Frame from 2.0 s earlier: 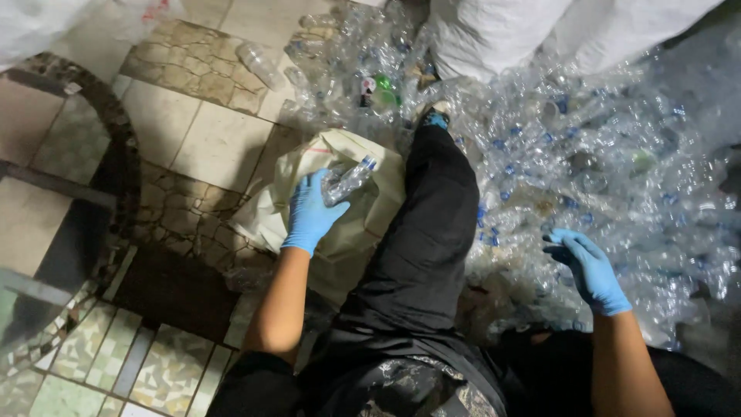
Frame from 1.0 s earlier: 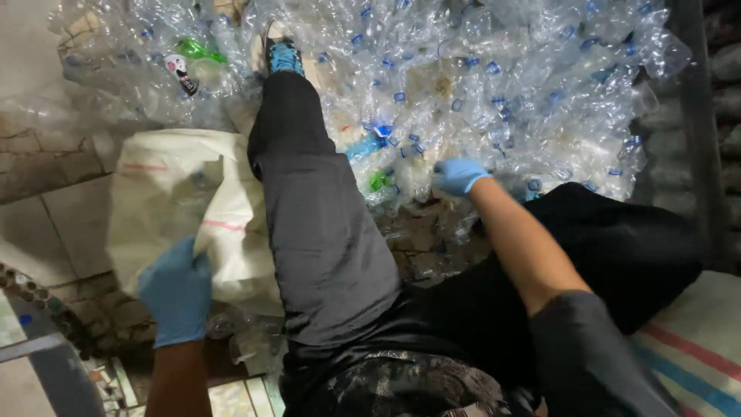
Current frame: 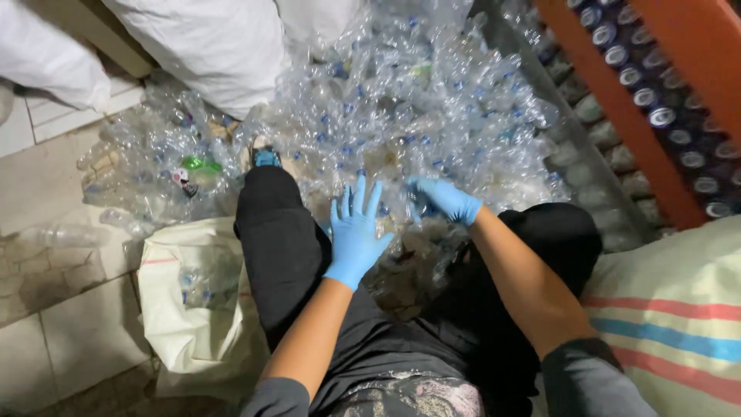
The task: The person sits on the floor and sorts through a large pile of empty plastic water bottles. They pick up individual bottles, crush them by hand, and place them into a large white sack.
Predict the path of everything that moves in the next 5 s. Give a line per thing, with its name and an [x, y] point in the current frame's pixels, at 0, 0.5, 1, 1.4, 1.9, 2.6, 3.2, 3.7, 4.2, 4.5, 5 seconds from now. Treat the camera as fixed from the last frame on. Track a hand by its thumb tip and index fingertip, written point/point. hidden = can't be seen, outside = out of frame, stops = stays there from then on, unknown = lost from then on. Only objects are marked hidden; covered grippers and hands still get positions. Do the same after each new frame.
clear bottle with blue neck ring: [402, 205] [398, 235] [397, 233] [402, 227] [399, 243] [402, 224] [405, 262] [387, 239] [397, 257] [396, 259] [393, 243]
left hand: [389, 239]/[378, 183] [386, 245]/[384, 223] [397, 244]/[392, 230] [392, 232]/[384, 221] [377, 227]/[402, 244] [398, 234]/[385, 203] [393, 274]/[420, 275] [390, 246]/[390, 239] [395, 264]/[390, 270] [380, 272]/[404, 269] [393, 250]/[396, 245]
right hand: [410, 185]/[408, 189] [413, 248]/[405, 226] [415, 239]/[410, 223] [415, 255]/[407, 199] [407, 250]/[404, 222] [405, 202]/[400, 208] [414, 266]/[388, 224] [385, 224]/[390, 207] [416, 249]/[388, 228] [415, 255]/[383, 230] [387, 240]/[388, 216]

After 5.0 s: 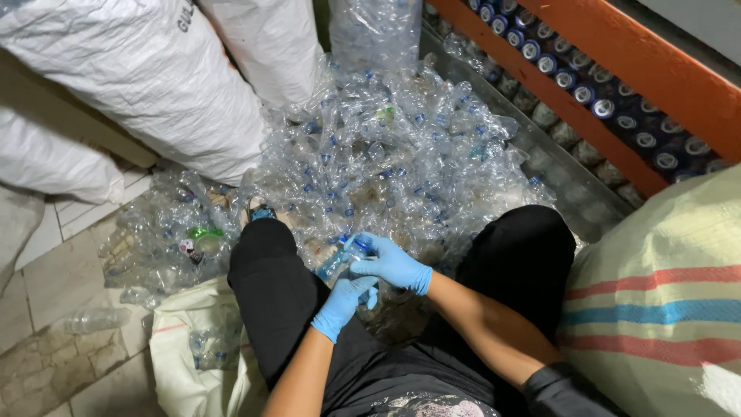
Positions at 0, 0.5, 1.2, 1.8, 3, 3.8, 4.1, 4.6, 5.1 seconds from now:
clear bottle with blue neck ring: [364, 272] [339, 280] [161, 353] hidden hidden hidden hidden hidden hidden
clear plastic cup: hidden hidden hidden hidden hidden [361, 190] [363, 177] [336, 159] [185, 285]
left hand: [371, 279]/[374, 274] [360, 294]/[352, 276] [174, 363]/[138, 367] [296, 220]/[269, 199] [270, 178]/[260, 173] [362, 219]/[350, 201] [363, 231]/[351, 195] [372, 236]/[367, 213] [369, 220]/[366, 215]
right hand: [349, 270]/[347, 248] [361, 253]/[346, 240] [363, 247]/[350, 242] [359, 247]/[358, 238] [345, 214]/[355, 209] [376, 176]/[378, 169] [382, 164]/[382, 156] [364, 161]/[368, 152] [236, 278]/[217, 254]

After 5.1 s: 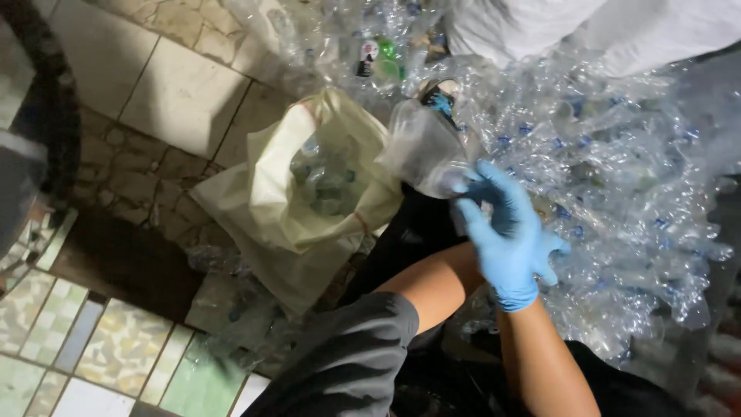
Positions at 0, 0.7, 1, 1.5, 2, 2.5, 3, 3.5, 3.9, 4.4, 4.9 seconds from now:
cream sack with thin red stripe: [307, 197] [307, 197] [307, 197] [307, 197] [307, 197] [307, 197] [307, 197] [307, 197] [311, 197] [216, 188] [260, 199]
clear bottle with blue neck ring: hidden [552, 245] [547, 262] [589, 233] [582, 245] [574, 269] [585, 234] [332, 175] hidden hidden hidden
left hand: [563, 267]/[559, 254] [575, 234]/[557, 235] [560, 238]/[550, 271] [547, 248]/[568, 205] [552, 262]/[563, 228] [562, 263]/[548, 277] [542, 248]/[544, 217] [322, 190]/[288, 140] [244, 180]/[236, 168] outside [129, 193]/[122, 172]
right hand: [473, 208]/[493, 171] [609, 252]/[627, 221] [577, 258]/[555, 239] [625, 228]/[632, 225] [633, 238]/[636, 240] [634, 257]/[632, 238] [644, 274]/[640, 219] [579, 236]/[576, 208] [482, 175]/[477, 152] [376, 137]/[365, 118] [377, 138]/[369, 100]

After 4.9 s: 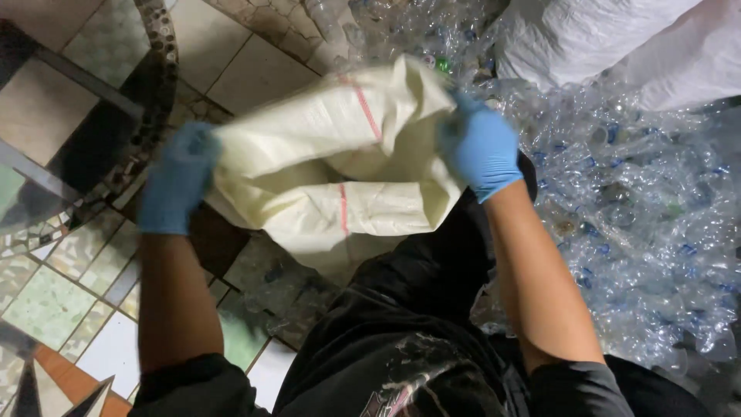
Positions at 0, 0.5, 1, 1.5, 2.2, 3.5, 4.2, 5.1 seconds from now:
cream sack with thin red stripe: [336, 168] [377, 162] [343, 178] [321, 174] stops
clear plastic bottle: hidden hidden hidden hidden [589, 250] [553, 282] [539, 280] [540, 269]
left hand: [219, 146]/[213, 128] [300, 159]/[286, 109] [380, 228]/[376, 217] [332, 192]/[338, 171] [574, 283]/[599, 224] [539, 296]/[533, 289] [526, 287]/[532, 259] [549, 288]/[560, 267]
right hand: [451, 128]/[450, 93] [585, 151]/[596, 121] [544, 273]/[552, 270] [515, 288]/[519, 278] [619, 251]/[633, 234] [591, 287]/[589, 274] [569, 284]/[564, 297] [560, 274]/[547, 268]

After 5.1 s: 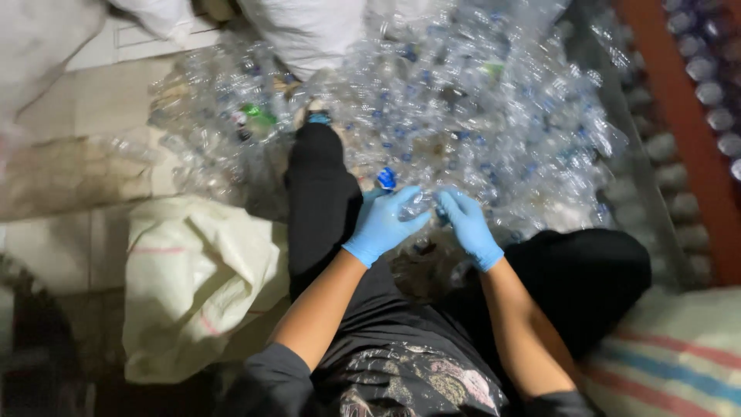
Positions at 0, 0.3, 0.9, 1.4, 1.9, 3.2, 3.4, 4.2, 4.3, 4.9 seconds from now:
clear plastic bottle: [419, 206] [335, 214] [194, 286] hidden hidden hidden hidden hidden hidden hidden
clear bottle with wide blue neck: hidden hidden hidden hidden hidden [395, 128] [429, 186] [437, 205] [445, 209] [435, 205]
left hand: [429, 217]/[421, 195] [358, 228]/[335, 191] [220, 287]/[174, 262] [352, 209]/[337, 170] [418, 179]/[420, 168] [414, 155]/[414, 150] [422, 203]/[438, 205] [447, 235]/[438, 231] [447, 234]/[441, 237] [436, 235]/[433, 216]
right hand: [439, 196]/[434, 198] [433, 211]/[424, 195] [427, 209]/[418, 205] [454, 163]/[455, 168] [458, 191]/[473, 178] [415, 178]/[420, 154] [440, 190]/[454, 145] [431, 199]/[438, 186] [448, 199]/[445, 182] [431, 206]/[440, 186]

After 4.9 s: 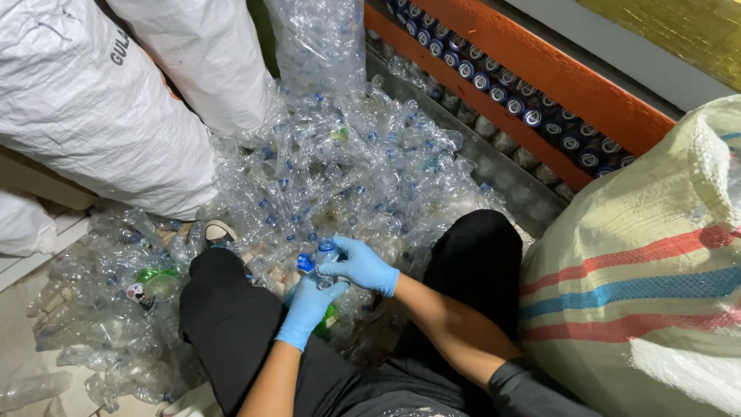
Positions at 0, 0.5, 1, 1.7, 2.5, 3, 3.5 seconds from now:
cream sack with thin red stripe: [195, 404] [195, 404] [195, 404] [195, 404] [195, 404] [195, 404] outside
clear bottle with wide blue neck: [328, 269] [326, 269] [335, 296] [336, 267] outside outside hidden
left hand: [347, 292]/[338, 276] [338, 278]/[334, 287] [320, 282]/[347, 307] [333, 257]/[345, 275] [156, 414]/[154, 411] outside outside
right hand: [317, 275]/[318, 253] [317, 269]/[321, 253] [341, 271]/[318, 267] [323, 265]/[327, 258] [324, 277]/[317, 273] [344, 278]/[338, 276] [328, 285]/[319, 277]

